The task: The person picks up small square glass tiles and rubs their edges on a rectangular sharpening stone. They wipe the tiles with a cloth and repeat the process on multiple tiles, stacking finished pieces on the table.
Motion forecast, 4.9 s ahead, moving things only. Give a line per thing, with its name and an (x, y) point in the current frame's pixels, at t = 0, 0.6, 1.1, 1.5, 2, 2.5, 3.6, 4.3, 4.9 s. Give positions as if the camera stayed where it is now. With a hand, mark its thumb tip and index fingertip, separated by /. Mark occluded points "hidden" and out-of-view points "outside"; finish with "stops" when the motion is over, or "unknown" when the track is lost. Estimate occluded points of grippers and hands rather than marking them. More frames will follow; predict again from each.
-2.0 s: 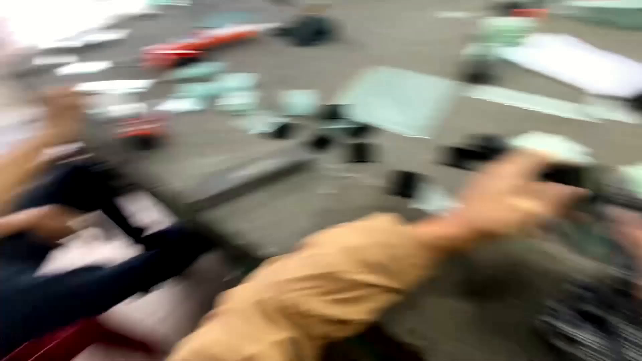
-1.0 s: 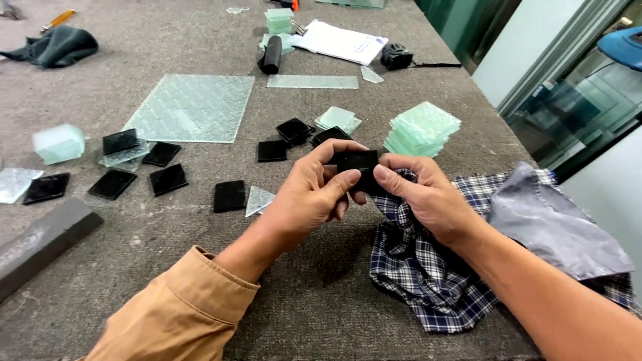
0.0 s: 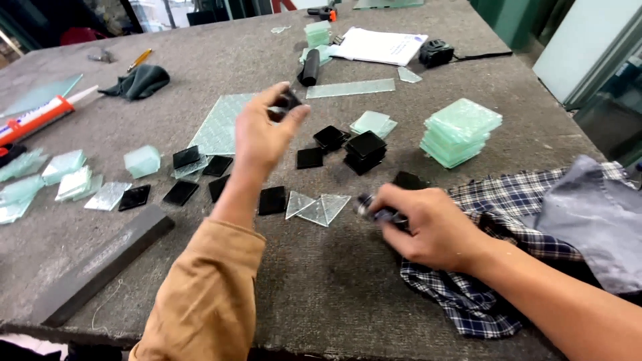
black square glass tile: (284, 102) (364, 144) (364, 144) (364, 144) (364, 144) (364, 144) (364, 144) (364, 144) hidden
black square glass tile: (310, 157) (310, 157) (307, 154) (311, 161) (334, 149) (376, 172) (377, 168) (283, 96) hidden
plaid cloth with grey lining: (512, 236) (506, 234) (504, 238) (500, 233) (489, 234) (501, 232) (506, 230) (516, 232) (511, 231)
left hand: (315, 112)/(295, 90) (327, 154)/(335, 116) (310, 167)/(299, 146) (314, 178)/(303, 156) (329, 161)/(327, 148) (375, 187)/(369, 178) (378, 171)/(391, 150) (312, 99)/(288, 70) (397, 134)/(422, 118)
right hand: (383, 226)/(378, 215) (381, 230)/(376, 222) (374, 237)/(380, 234) (379, 234)/(381, 235) (382, 199)/(374, 178) (383, 182)/(398, 163) (390, 171)/(378, 165) (378, 231)/(353, 216) (484, 235)/(463, 211)

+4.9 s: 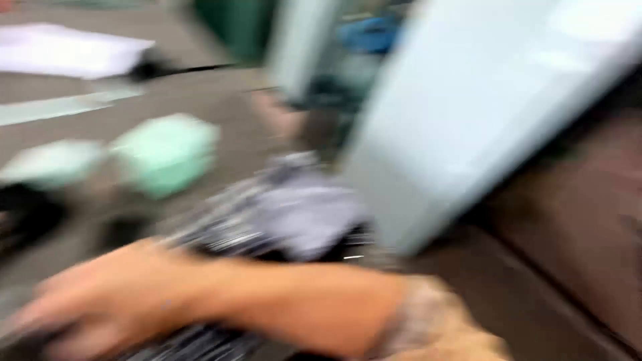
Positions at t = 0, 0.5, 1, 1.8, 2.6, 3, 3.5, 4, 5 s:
black square glass tile: outside outside outside outside (9, 258) outside (8, 257) outside (2, 249)
plaid cloth with grey lining: (246, 231) (278, 219) (212, 245) (223, 244) (225, 249) (225, 243) (228, 242) (228, 246) (211, 251)
left hand: (96, 166)/(122, 140) (193, 148)/(193, 109) outside outside (15, 245)/(31, 247) outside/(34, 251) (15, 243)/(32, 250) (12, 248)/(8, 231) (20, 251)/(33, 201)
right hand: (225, 245)/(198, 231) (128, 299)/(89, 279) (80, 319)/(21, 322) (71, 255)/(25, 237) (47, 238)/(51, 268) (53, 230)/(38, 254) (43, 228)/(57, 254) (61, 212)/(46, 190) (61, 229)/outside

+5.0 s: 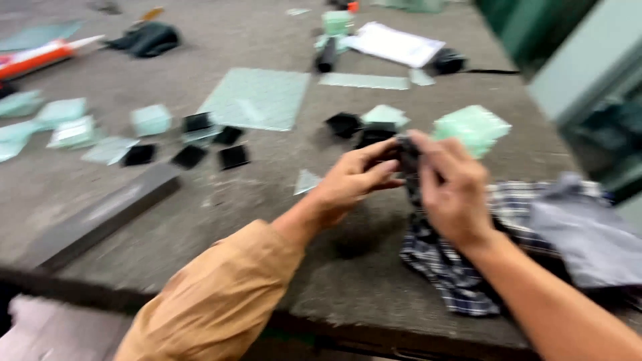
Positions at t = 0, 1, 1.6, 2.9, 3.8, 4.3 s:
black square glass tile: (403, 156) (393, 149) (378, 178) (272, 171) (266, 192) (262, 196)
plaid cloth with grey lining: (497, 226) (505, 223) (468, 238) stops
rectangular grey sharpening stone: (102, 218) (102, 218) (102, 218) (263, 177) (257, 188) (258, 183)
left hand: (400, 162)/(407, 137) (394, 158)/(401, 124) (370, 171)/(354, 197) (265, 207)/(225, 196) (238, 235)/(206, 217) (238, 231)/(207, 211)
right hand: (425, 160)/(410, 136) (406, 189)/(398, 137) (383, 190)/(387, 151) (258, 180)/(273, 165) (262, 211)/(268, 197) (267, 212)/(271, 194)

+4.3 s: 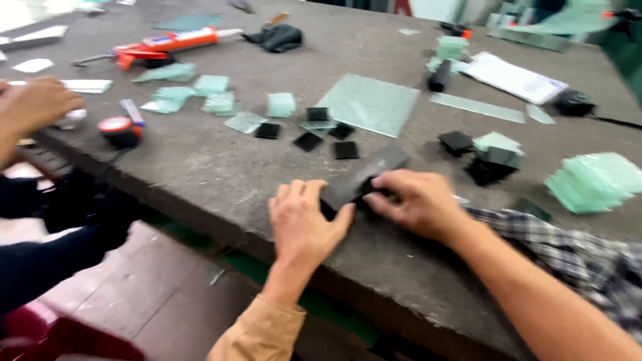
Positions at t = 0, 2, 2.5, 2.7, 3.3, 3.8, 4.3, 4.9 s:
black square glass tile: (369, 188) hidden hidden hidden (360, 181) (379, 172) (373, 176) (419, 149)
rectangular grey sharpening stone: (365, 175) (337, 189) (346, 187) (351, 185) (354, 178) (357, 180) (355, 180) (361, 171)

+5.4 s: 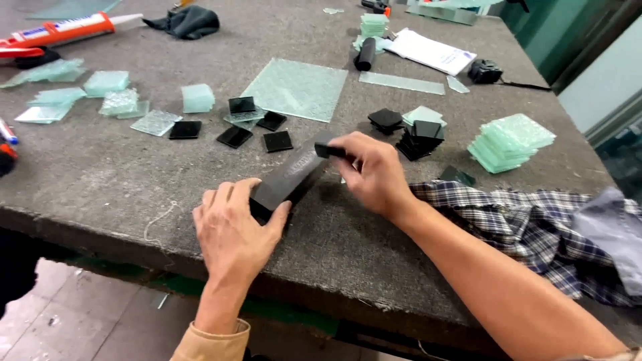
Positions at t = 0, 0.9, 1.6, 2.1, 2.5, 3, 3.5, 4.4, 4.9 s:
black square glass tile: (332, 150) (321, 160) (300, 187) (346, 146) (324, 155) (316, 174) (303, 184) (317, 154) (300, 183)
right hand: (333, 156)/(324, 147) (340, 160)/(334, 161) (324, 187)/(306, 184) (339, 150)/(342, 146) (325, 154)/(325, 155) (336, 171)/(316, 173) (335, 187)/(308, 185) (330, 156)/(316, 159) (328, 178)/(310, 182)

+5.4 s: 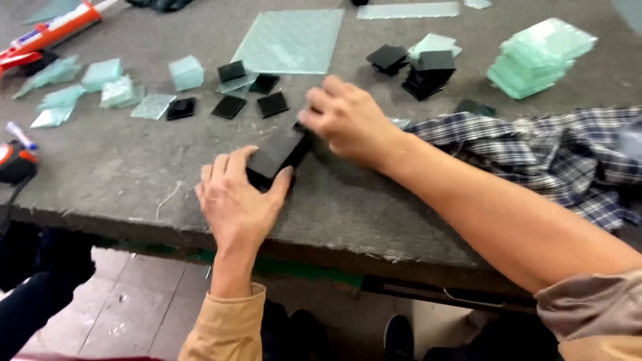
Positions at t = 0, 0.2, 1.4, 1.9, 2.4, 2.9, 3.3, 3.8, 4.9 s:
black square glass tile: (302, 126) (297, 131) (312, 127) (305, 142) (320, 109) (309, 121) (309, 125) (302, 127) (323, 101)
rectangular grey sharpening stone: (286, 143) (287, 137) (285, 134) (288, 133) (288, 130) (287, 134) (285, 134) (284, 139) (292, 142)
right hand: (321, 119)/(317, 123) (316, 128)/(307, 135) (351, 132)/(310, 120) (345, 150)/(306, 132) (321, 119)/(302, 84) (307, 138)/(296, 113) (319, 142)/(304, 117) (334, 135)/(297, 128) (328, 103)/(317, 101)

